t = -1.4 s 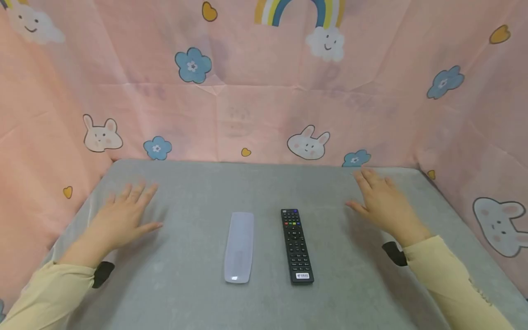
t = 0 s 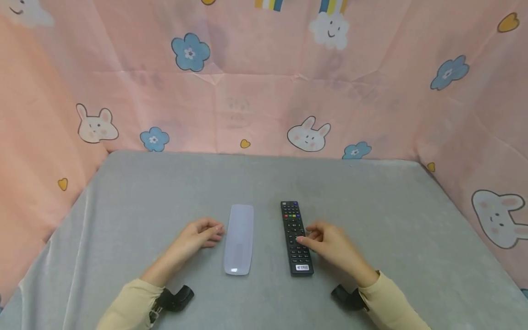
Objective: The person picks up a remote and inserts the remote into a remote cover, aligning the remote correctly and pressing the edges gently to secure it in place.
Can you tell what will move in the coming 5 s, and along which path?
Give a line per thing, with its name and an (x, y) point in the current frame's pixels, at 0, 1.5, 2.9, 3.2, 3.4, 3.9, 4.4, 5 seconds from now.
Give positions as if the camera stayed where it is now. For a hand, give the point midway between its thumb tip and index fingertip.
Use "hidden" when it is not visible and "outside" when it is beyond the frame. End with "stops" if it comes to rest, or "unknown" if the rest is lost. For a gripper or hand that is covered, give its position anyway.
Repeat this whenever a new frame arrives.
black remote control: (296, 238) (291, 226) (289, 223) (290, 225) (290, 224) (290, 224) (290, 223) (297, 223)
translucent silicone remote cover: (239, 239) (239, 239) (240, 237) (242, 237) (242, 236) (243, 226) (236, 218) (250, 213)
left hand: (231, 227) (238, 240) (236, 235) (253, 233) (249, 233) (250, 222) (252, 213) (265, 199)
right hand: (309, 234) (304, 232) (295, 229) (297, 228) (296, 228) (295, 229) (296, 228) (300, 225)

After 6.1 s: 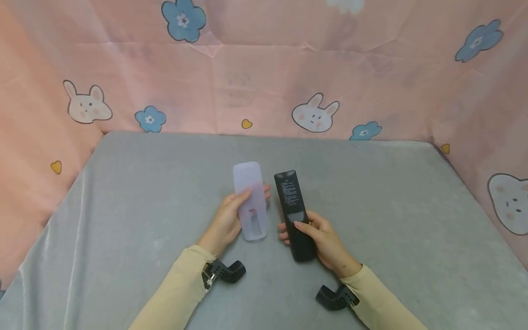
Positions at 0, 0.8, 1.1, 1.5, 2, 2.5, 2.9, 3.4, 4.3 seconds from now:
black remote control: (295, 215) (286, 227) (283, 231) (282, 233) (281, 234) (281, 238) (279, 242) (281, 248) (283, 246)
translucent silicone remote cover: (251, 201) (246, 194) (242, 191) (238, 188) (238, 188) (238, 189) (241, 192) (247, 197) (243, 194)
left hand: (264, 186) (259, 184) (254, 180) (250, 176) (250, 175) (250, 175) (254, 177) (264, 184) (256, 178)
right hand: (297, 217) (288, 229) (286, 233) (285, 236) (285, 238) (284, 242) (283, 247) (285, 256) (286, 255)

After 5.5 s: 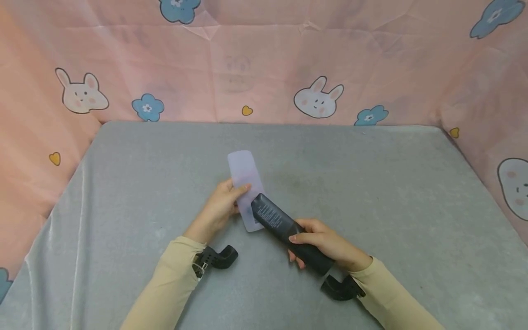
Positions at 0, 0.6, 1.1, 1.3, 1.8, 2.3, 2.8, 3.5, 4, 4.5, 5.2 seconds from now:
black remote control: (291, 233) (299, 237) (296, 235) (295, 231) (290, 232) (289, 229) (290, 230) (279, 217) (273, 213) (272, 210) (273, 208)
translucent silicone remote cover: (248, 190) (251, 185) (247, 180) (246, 180) (247, 182) (248, 180) (260, 185) (251, 178) (246, 175) (254, 180) (262, 187)
left hand: (259, 183) (266, 179) (262, 176) (260, 175) (259, 174) (262, 173) (274, 180) (265, 175) (260, 172) (269, 179) (276, 183)
right hand: (296, 241) (303, 245) (300, 243) (299, 239) (295, 240) (292, 235) (291, 231) (289, 230) stops

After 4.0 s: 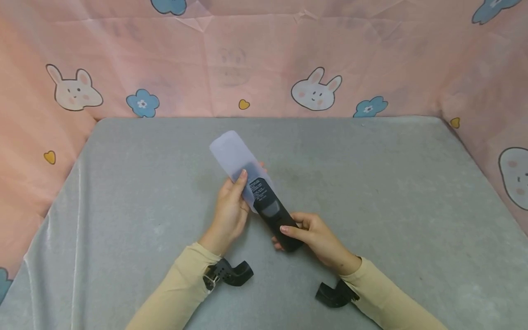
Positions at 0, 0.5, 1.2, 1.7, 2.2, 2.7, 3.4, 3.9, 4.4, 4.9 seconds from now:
black remote control: (271, 208) (270, 205) (271, 204) (272, 205) (279, 213) (278, 215) (278, 212) (279, 212) (279, 216) (273, 206)
translucent silicone remote cover: (243, 171) (251, 176) (259, 183) (261, 184) (270, 190) (272, 193) (271, 190) (270, 190) (274, 194) (264, 185)
left hand: (257, 167) (266, 174) (273, 179) (273, 179) (282, 186) (283, 187) (280, 185) (279, 184) (281, 186) (273, 180)
right hand: (285, 226) (284, 224) (284, 223) (301, 209) stops

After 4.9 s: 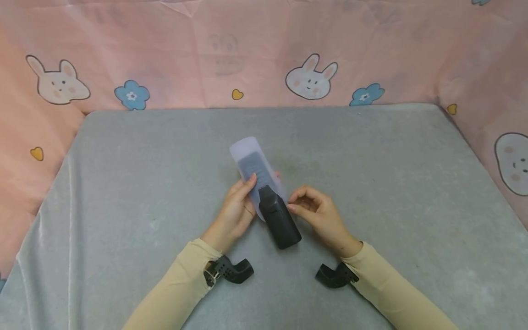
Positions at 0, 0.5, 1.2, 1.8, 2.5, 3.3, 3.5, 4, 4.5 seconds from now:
black remote control: (269, 199) (272, 202) (263, 194) (256, 185) (258, 184) stops
translucent silicone remote cover: (259, 178) (262, 180) (255, 171) (243, 164) (248, 167) (252, 169) (249, 168) (252, 171) (255, 173)
left hand: (268, 173) (270, 173) (265, 167) (256, 162) (261, 164) (263, 166) (261, 165) (264, 167) (267, 170)
right hand: (295, 205) (296, 203) (295, 204) (284, 215) stops

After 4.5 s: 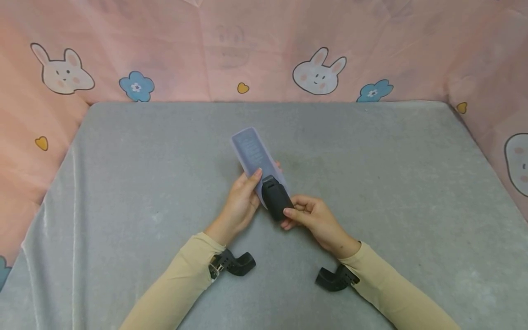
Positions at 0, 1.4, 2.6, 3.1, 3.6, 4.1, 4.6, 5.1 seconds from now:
black remote control: (263, 176) (273, 186) (273, 185) (272, 182) (267, 176) (269, 172) (260, 165) (260, 160)
translucent silicone remote cover: (260, 169) (269, 176) (270, 178) (272, 177) (268, 169) (268, 166) (261, 162) (260, 157)
left hand: (272, 166) (278, 170) (277, 171) (274, 168) (271, 162) (282, 172) (273, 161) (279, 164)
right hand: (289, 210) (301, 199) (303, 195) (308, 192) (306, 199) (306, 194) (298, 207) (291, 208)

